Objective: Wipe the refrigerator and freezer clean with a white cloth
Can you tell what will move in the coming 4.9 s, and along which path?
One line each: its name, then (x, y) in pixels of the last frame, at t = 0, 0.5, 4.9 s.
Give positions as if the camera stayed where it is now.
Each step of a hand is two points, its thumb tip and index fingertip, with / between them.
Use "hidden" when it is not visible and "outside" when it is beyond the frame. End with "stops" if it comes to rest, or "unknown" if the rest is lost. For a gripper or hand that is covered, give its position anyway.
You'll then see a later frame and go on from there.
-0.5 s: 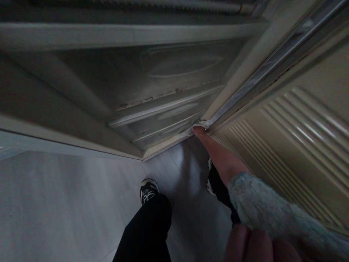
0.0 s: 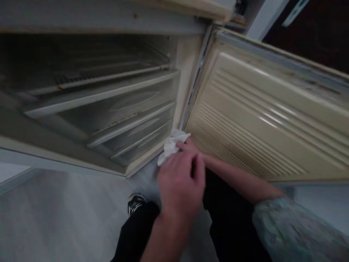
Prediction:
white cloth: (172, 145) outside hidden
cream ribbed freezer door: (262, 120) (262, 120) (261, 143)
left hand: (196, 155)/(197, 160) outside unknown
right hand: (176, 145)/(173, 145) outside outside

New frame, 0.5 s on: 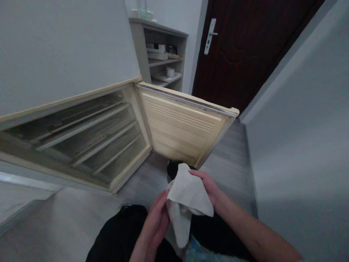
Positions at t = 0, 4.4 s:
right hand: (188, 172)/(182, 179) (237, 98)/(232, 96)

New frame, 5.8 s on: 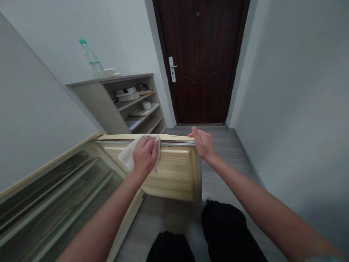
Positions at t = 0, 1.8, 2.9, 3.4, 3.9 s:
white cloth: (133, 154) (121, 159) hidden (122, 173) (132, 177)
cream ribbed freezer door: (161, 167) (156, 173) (156, 171) (154, 167) (156, 167)
left hand: (158, 142)/(158, 145) (113, 151)/(113, 154) unknown
right hand: (193, 127)/(188, 140) (188, 141)/(187, 148) stops

